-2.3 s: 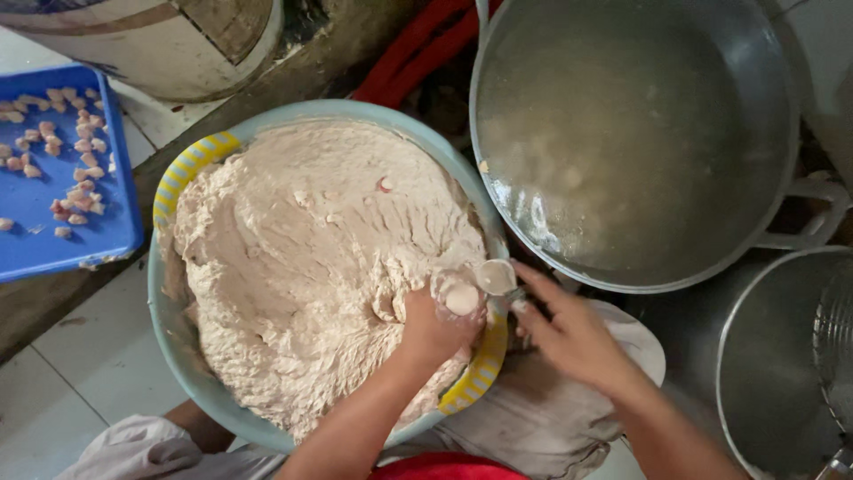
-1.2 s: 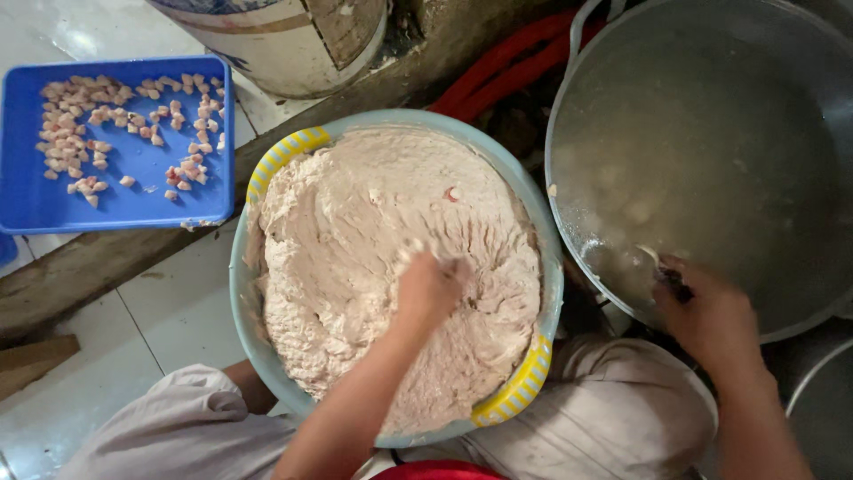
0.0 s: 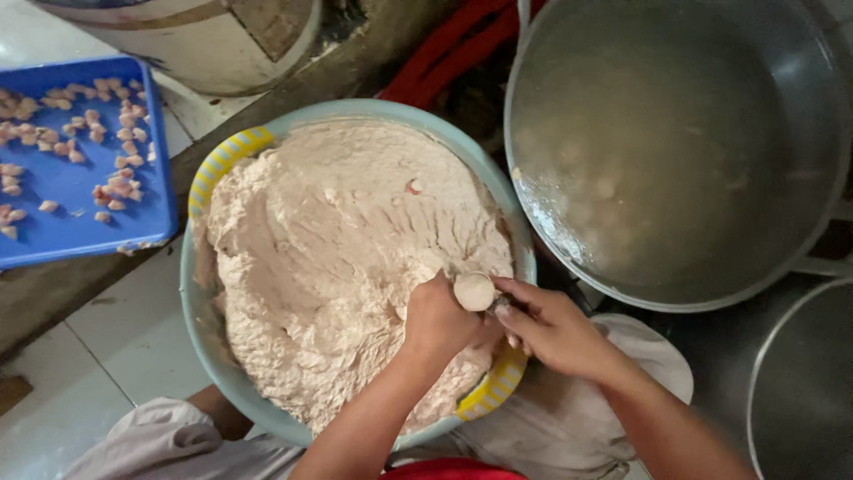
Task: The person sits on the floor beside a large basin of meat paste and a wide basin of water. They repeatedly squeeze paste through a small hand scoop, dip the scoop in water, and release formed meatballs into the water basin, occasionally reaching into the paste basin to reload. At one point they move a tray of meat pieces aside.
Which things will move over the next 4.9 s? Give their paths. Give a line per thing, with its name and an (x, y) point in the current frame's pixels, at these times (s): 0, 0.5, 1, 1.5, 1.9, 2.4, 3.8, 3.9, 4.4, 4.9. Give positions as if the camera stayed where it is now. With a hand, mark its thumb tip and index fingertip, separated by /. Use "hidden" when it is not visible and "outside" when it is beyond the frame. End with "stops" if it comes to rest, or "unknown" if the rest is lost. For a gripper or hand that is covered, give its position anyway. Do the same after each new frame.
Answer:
small metal scoop with dark handle: (482, 295) (566, 145) (596, 145) (586, 210) (525, 247) (475, 282) (495, 274) (517, 247) (635, 153) (512, 249)
pale meatball: (473, 291) (557, 133) hidden hidden hidden hidden hidden hidden hidden hidden
pale meatball: hidden hidden hidden hidden (445, 265) (467, 280) hidden hidden hidden hidden
pale meatball: hidden hidden hidden hidden hidden hidden (482, 263) (508, 237) hidden hidden
left hand: (490, 308)/(459, 276) (343, 213)/(322, 231) (363, 203)/(342, 194) (457, 283)/(443, 270) (474, 276)/(472, 264) (479, 286)/(464, 267) (486, 289)/(452, 267) (476, 286)/(450, 264) (403, 210)/(385, 211) (471, 268)/(459, 252)
right hand: (502, 313)/(488, 284) (556, 144)/(560, 128) (582, 154)/(595, 118) (581, 234)/(599, 211) (537, 274)/(536, 258) (496, 299)/(477, 272) (515, 276)/(498, 260) (534, 249)/(519, 244) (621, 153)/(637, 121) (531, 264)/(523, 257)

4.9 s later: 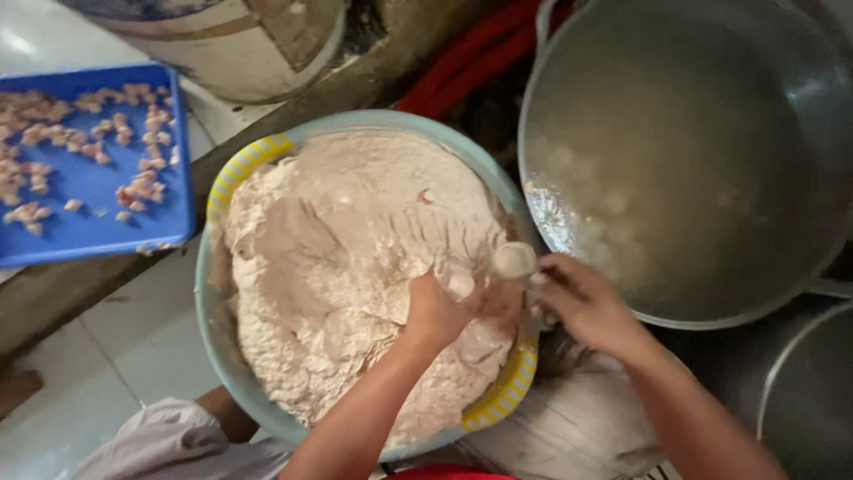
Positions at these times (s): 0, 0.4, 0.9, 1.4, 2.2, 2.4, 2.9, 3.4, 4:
small metal scoop with dark handle: (521, 265) (490, 294) (636, 171) (662, 173) (496, 283) (548, 236) (664, 172) (516, 255) (635, 249)
pale meatball: (458, 283) (481, 287) (631, 158) hidden hidden hidden hidden hidden hidden
pale meatball: hidden hidden hidden hidden (487, 276) (540, 227) hidden hidden hidden
left hand: (479, 284)/(467, 267) (485, 294)/(473, 281) (458, 271)/(439, 273) (479, 264)/(461, 263) (491, 295)/(464, 273) (485, 298)/(461, 288) (445, 192)/(422, 182) (488, 291)/(480, 275) (493, 330)/(466, 313)
right hand: (539, 281)/(532, 274) (510, 310)/(495, 286) (627, 177)/(630, 162) (642, 181)/(665, 153) (515, 291)/(499, 273) (561, 244)/(551, 228) (647, 179)/(672, 138) (508, 278)/(517, 264) (625, 264)/(639, 253)

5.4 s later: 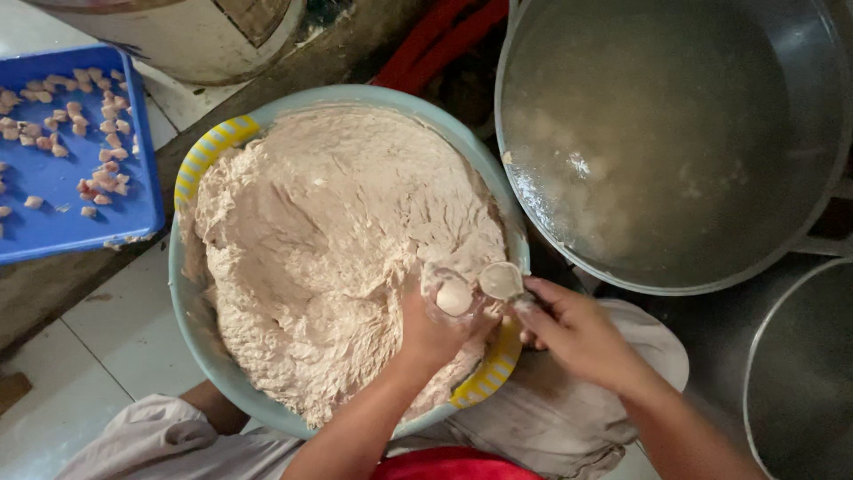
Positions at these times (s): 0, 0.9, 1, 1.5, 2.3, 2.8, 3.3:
small metal scoop with dark handle: (508, 285) (644, 200) (646, 200) (563, 257) (506, 298) (655, 191) (593, 212)
pale meatball: (453, 297) (638, 188) (638, 189) hidden hidden hidden hidden
pale meatball: hidden hidden hidden (484, 284) (497, 293) (646, 180) hidden
left hand: (491, 305)/(470, 287) (493, 326)/(474, 296) (500, 312)/(484, 295) (512, 285)/(490, 269) (506, 311)/(485, 292) (395, 207)/(374, 216) (449, 250)/(441, 256)
right hand: (520, 309)/(505, 294) (638, 208)/(644, 176) (644, 209)/(657, 178) (584, 283)/(580, 255) (525, 316)/(507, 287) (645, 191)/(652, 183) (587, 237)/(596, 214)

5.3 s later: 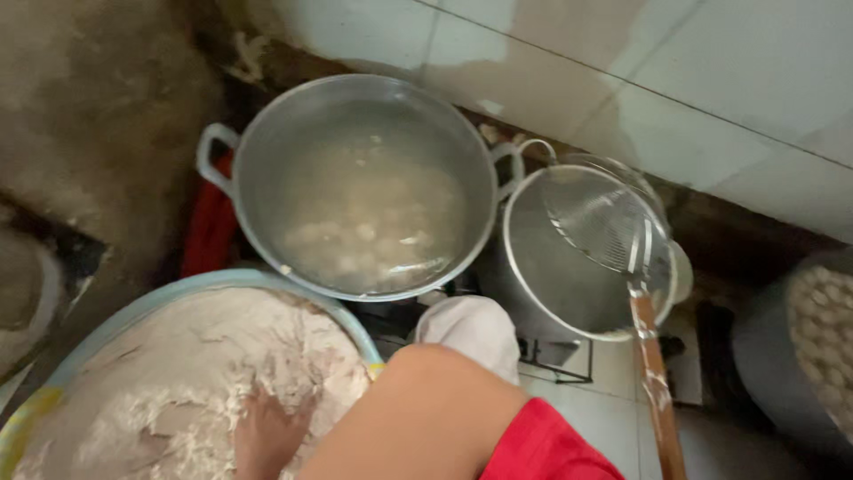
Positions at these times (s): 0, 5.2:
left hand: (325, 385)/(260, 374) outside

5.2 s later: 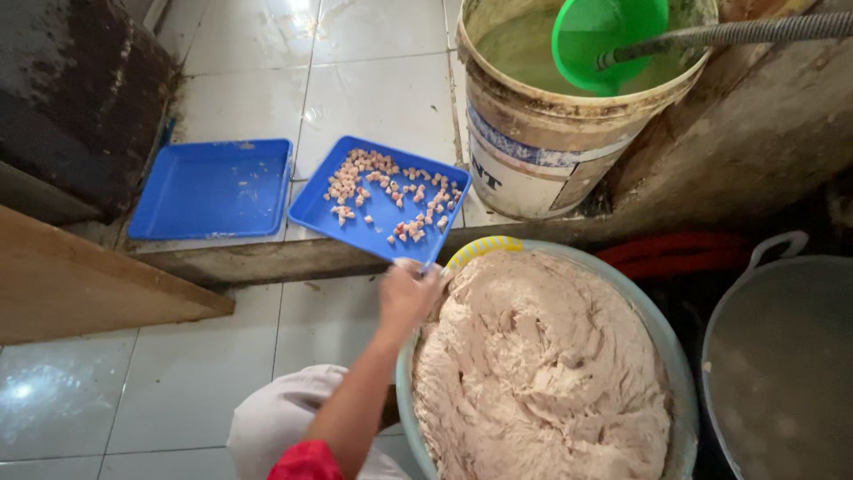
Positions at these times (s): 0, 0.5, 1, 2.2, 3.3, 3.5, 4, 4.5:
small metal scoop with dark handle: hidden hidden (616, 411) (564, 373) (653, 333) (655, 348) (624, 361) (803, 450)
blue plastic tray with meat pieces: (380, 201) (370, 203) (444, 286) (527, 383) (350, 203) (363, 194) stops
handful of diced meat: (352, 175) (344, 173) (437, 198) (545, 319) (520, 335) stops
left hand: (445, 263)/(432, 265) (364, 222)/(368, 241) (401, 380)/(402, 366) (455, 456)/(461, 436) (355, 226)/(358, 239) (370, 211)/(379, 239) (497, 267)/(484, 255) (513, 429)/(488, 412)

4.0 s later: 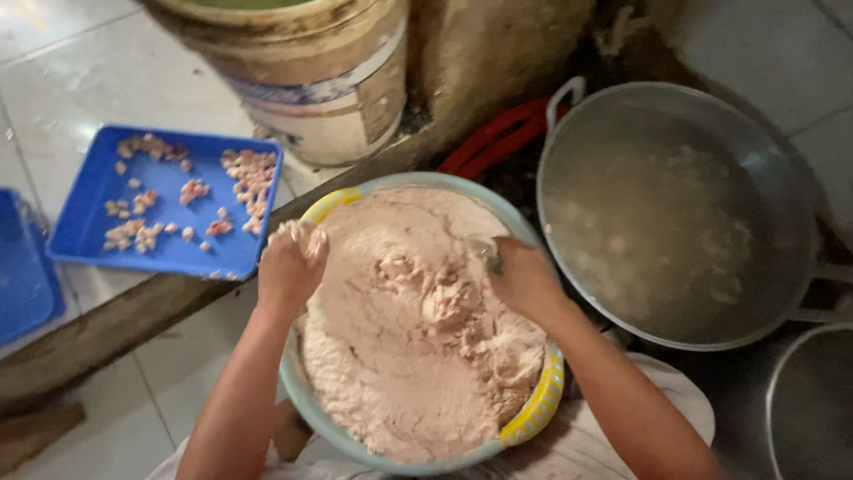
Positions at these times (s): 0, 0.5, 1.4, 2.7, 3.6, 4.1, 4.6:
small metal scoop with dark handle: (485, 252) (635, 251) (677, 291) (666, 292) (534, 385) (670, 298) (544, 379)
left hand: (330, 222)/(316, 215) (425, 359)/(400, 356) (496, 363)/(486, 357) (509, 372)/(479, 369) (530, 396)/(505, 372) (522, 374)/(511, 362) (540, 385)/(532, 371)
right hand: (482, 260)/(487, 245) (618, 252)/(631, 243) (668, 306)/(677, 284) (664, 301)/(666, 282) (552, 402)/(534, 372) (669, 308)/(673, 286) (558, 397)/(548, 359)

